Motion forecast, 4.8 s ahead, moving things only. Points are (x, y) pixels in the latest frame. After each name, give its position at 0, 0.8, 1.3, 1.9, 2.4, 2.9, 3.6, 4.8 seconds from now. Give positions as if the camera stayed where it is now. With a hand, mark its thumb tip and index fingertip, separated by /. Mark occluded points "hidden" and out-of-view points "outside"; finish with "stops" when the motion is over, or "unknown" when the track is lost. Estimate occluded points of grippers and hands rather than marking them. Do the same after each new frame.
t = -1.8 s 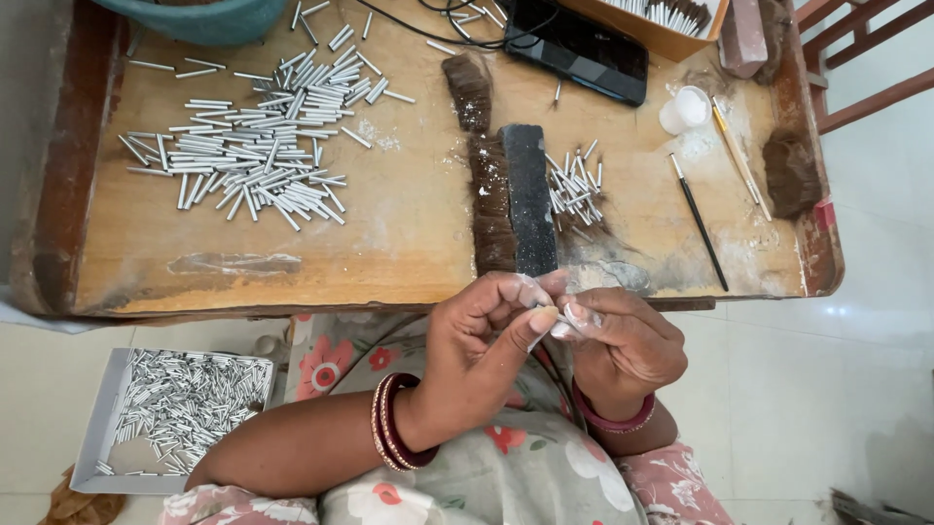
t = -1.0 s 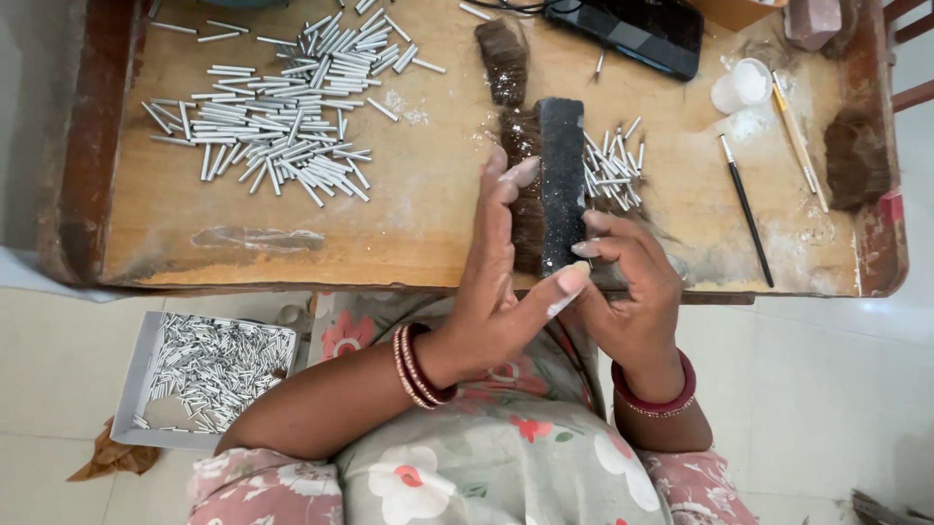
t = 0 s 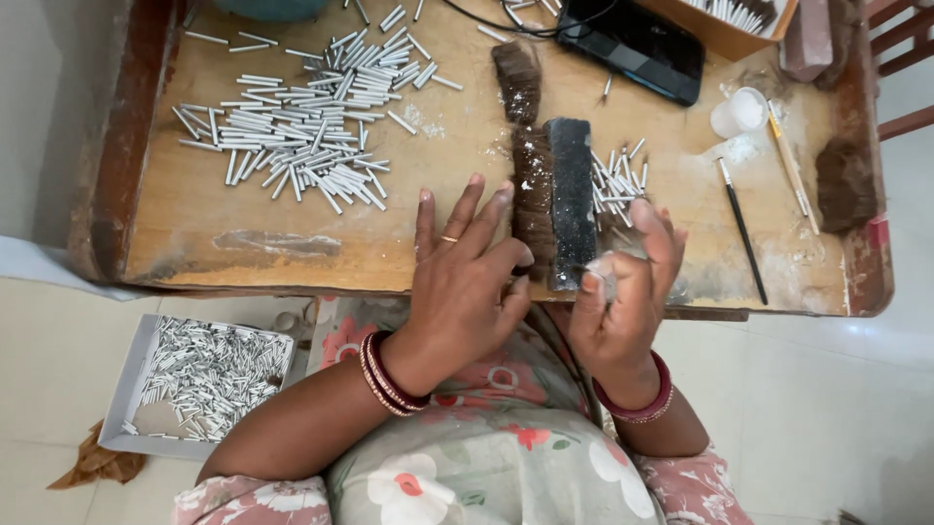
small silver tube: hidden hidden hidden (617, 293) (626, 312) (616, 314) (644, 238) hidden
left hand: (520, 283)/(518, 262) (577, 306)/(559, 315) (407, 96)/(412, 84) (594, 279)/(601, 278) (603, 304)/(606, 296) (593, 309)/(595, 302) (561, 266)/(554, 194) (524, 282)/(520, 257)
right hand: (589, 269)/(599, 261) (586, 298)/(599, 297) (659, 300)/(661, 289) (651, 315)/(647, 296) (635, 314)/(654, 319) (608, 324)/(646, 306) (658, 257)/(668, 254) (544, 267)/(552, 265)

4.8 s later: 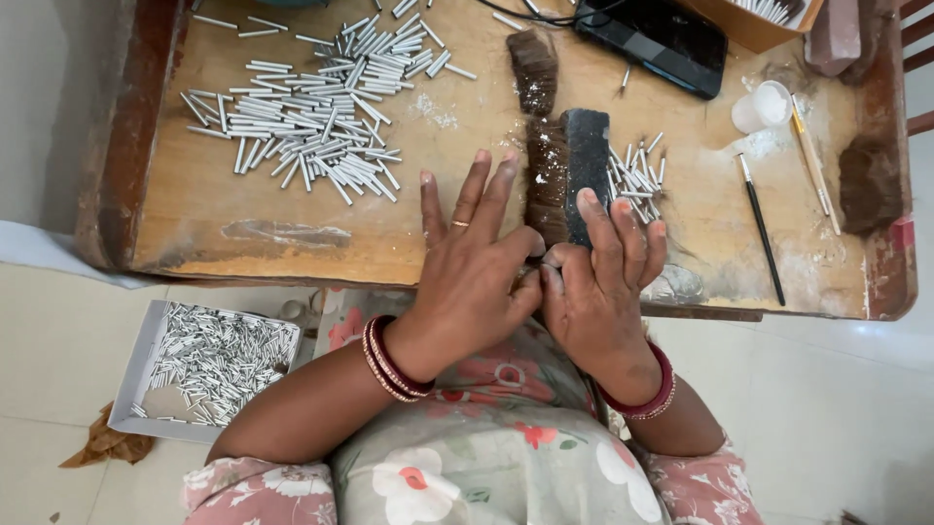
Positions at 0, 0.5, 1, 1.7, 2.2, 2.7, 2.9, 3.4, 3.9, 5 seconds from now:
small silver tube: (460, 71) (460, 71) (460, 71) (553, 189) (637, 295) (638, 308) (637, 309) (622, 322) (612, 318) hidden
left hand: (530, 278)/(527, 252) (564, 297)/(553, 258) (582, 308)/(571, 310) (469, 64)/(475, 50) (602, 279)/(607, 278) (605, 297)/(611, 292) (600, 297)/(604, 291) (594, 313)/(598, 312) (587, 315)/(590, 313) (542, 255)/(504, 169)
right hand: (551, 263)/(559, 261) (605, 311)/(621, 304) (572, 305)/(587, 296) (669, 299)/(672, 284) (655, 310)/(652, 296) (625, 305)/(651, 310) (617, 330)/(656, 308) (606, 322)/(630, 317) (608, 312)/(626, 310) (556, 275)/(574, 266)

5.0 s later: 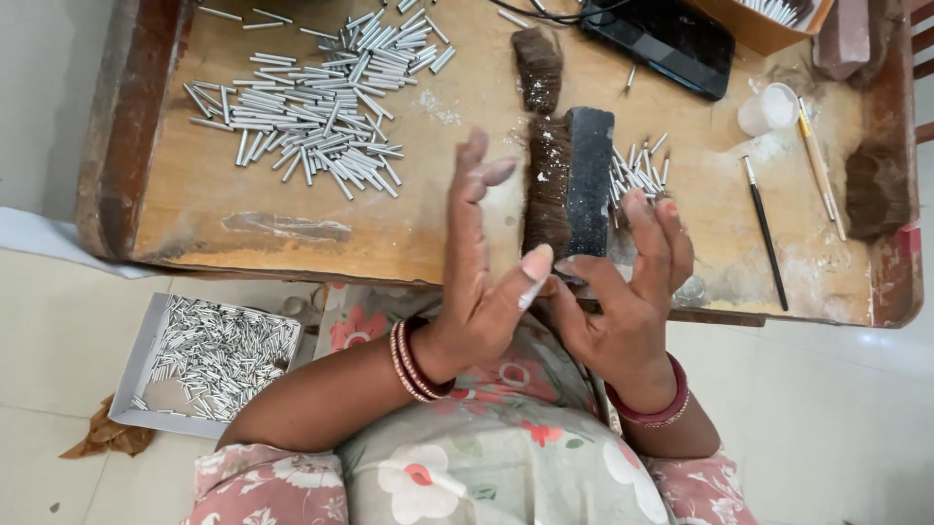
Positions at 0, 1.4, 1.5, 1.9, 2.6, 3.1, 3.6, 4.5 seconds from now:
small silver tube: hidden hidden hidden hidden hidden (644, 294) (630, 306) (621, 321)
left hand: (542, 255)/(504, 170) (583, 316)/(567, 323) (584, 317)/(563, 325) (409, 88)/(413, 80) (381, 82)/(383, 85) (624, 283)/(631, 272) (606, 291)/(613, 287) (605, 316)/(610, 313)
right hand: (556, 276)/(574, 267) (584, 325)/(593, 299) (575, 312)/(589, 310) (673, 310)/(672, 302) (672, 309)/(676, 294) (660, 316)/(656, 297) (657, 332)/(666, 311) (626, 310)/(644, 315)

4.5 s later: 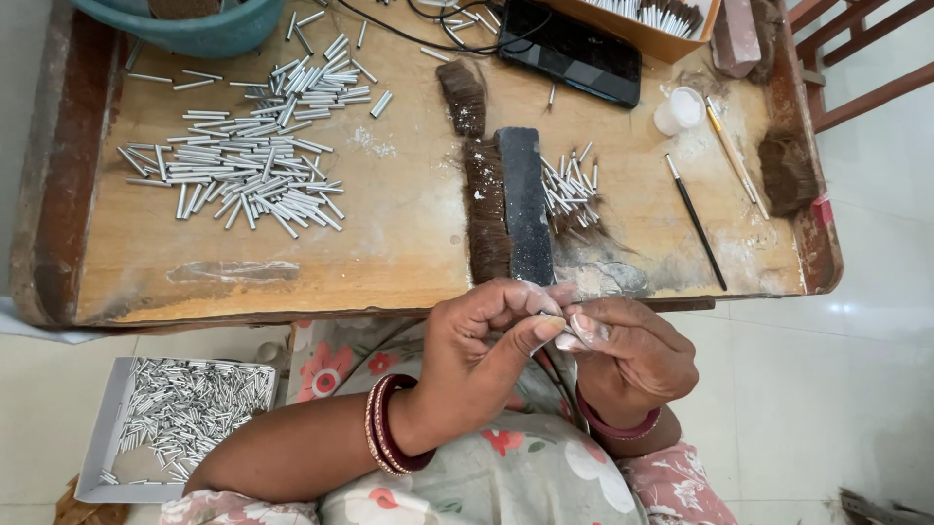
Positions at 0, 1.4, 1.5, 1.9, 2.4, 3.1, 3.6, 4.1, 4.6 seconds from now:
small silver tube: (565, 327) (595, 226) hidden hidden hidden hidden hidden hidden hidden
right hand: (571, 316)/(587, 319) (604, 251)/(593, 227) (606, 251)/(611, 225) (534, 307)/(541, 275) (626, 273)/(578, 186) (498, 268)/(502, 261) (505, 269)/(513, 264) (550, 304)/(567, 292) (533, 310)/(549, 300)

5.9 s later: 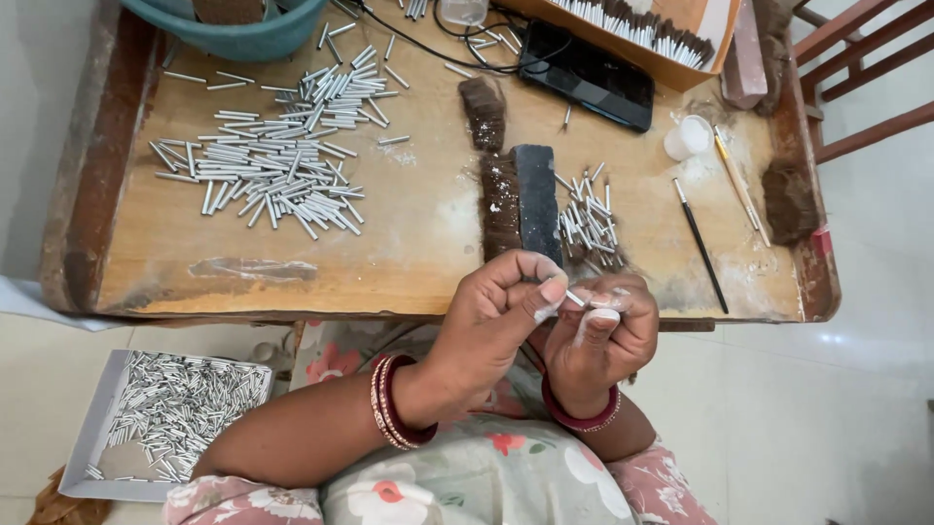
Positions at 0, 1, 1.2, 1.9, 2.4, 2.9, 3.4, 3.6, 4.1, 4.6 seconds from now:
small silver tube: (574, 298) (578, 319) (570, 319) hidden hidden hidden hidden hidden hidden hidden
small silver tube: (394, 140) (394, 140) (394, 140) (394, 140) (394, 140) (394, 140) (394, 140) (394, 140) (485, 212) (589, 293)
left hand: (555, 289)/(561, 288) (554, 315)/(557, 313) (557, 318)/(563, 315) (468, 296)/(472, 204) (487, 290)/(482, 246) (496, 291)/(489, 268) (547, 314)/(534, 318) (548, 304)/(532, 312) (407, 122)/(409, 100) (565, 284)/(567, 282)
right hand: (603, 317)/(597, 304) (574, 324)/(603, 310) (577, 314)/(595, 313) (539, 298)/(561, 278) (509, 273)/(517, 274) (551, 288)/(560, 280) (550, 318)/(562, 301) (555, 305)/(568, 304) (645, 304)/(648, 288) (617, 315)/(615, 301)

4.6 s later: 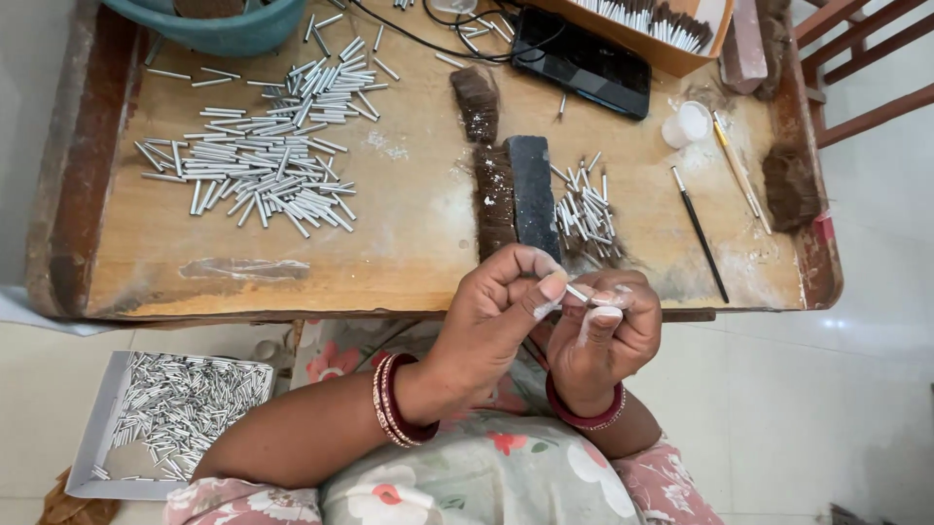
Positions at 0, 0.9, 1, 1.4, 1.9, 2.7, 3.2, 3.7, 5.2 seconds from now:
small silver tube: (576, 293) (572, 306) (570, 312) (567, 318) hidden hidden hidden hidden hidden
left hand: (554, 284)/(556, 282) (546, 303)/(551, 294) (547, 309)/(551, 300) (550, 317)/(556, 312) (521, 295)/(494, 213) (464, 277)/(449, 224) (480, 296)/(474, 281) (546, 308)/(528, 314) (559, 287)/(561, 280)
right hand: (606, 314)/(605, 301) (577, 318)/(601, 311) (572, 323)/(601, 308) (565, 317)/(585, 313) (586, 255)/(612, 234) (498, 279)/(506, 282) (534, 281)/(545, 272) (548, 320)/(565, 297) (610, 319)/(606, 301)

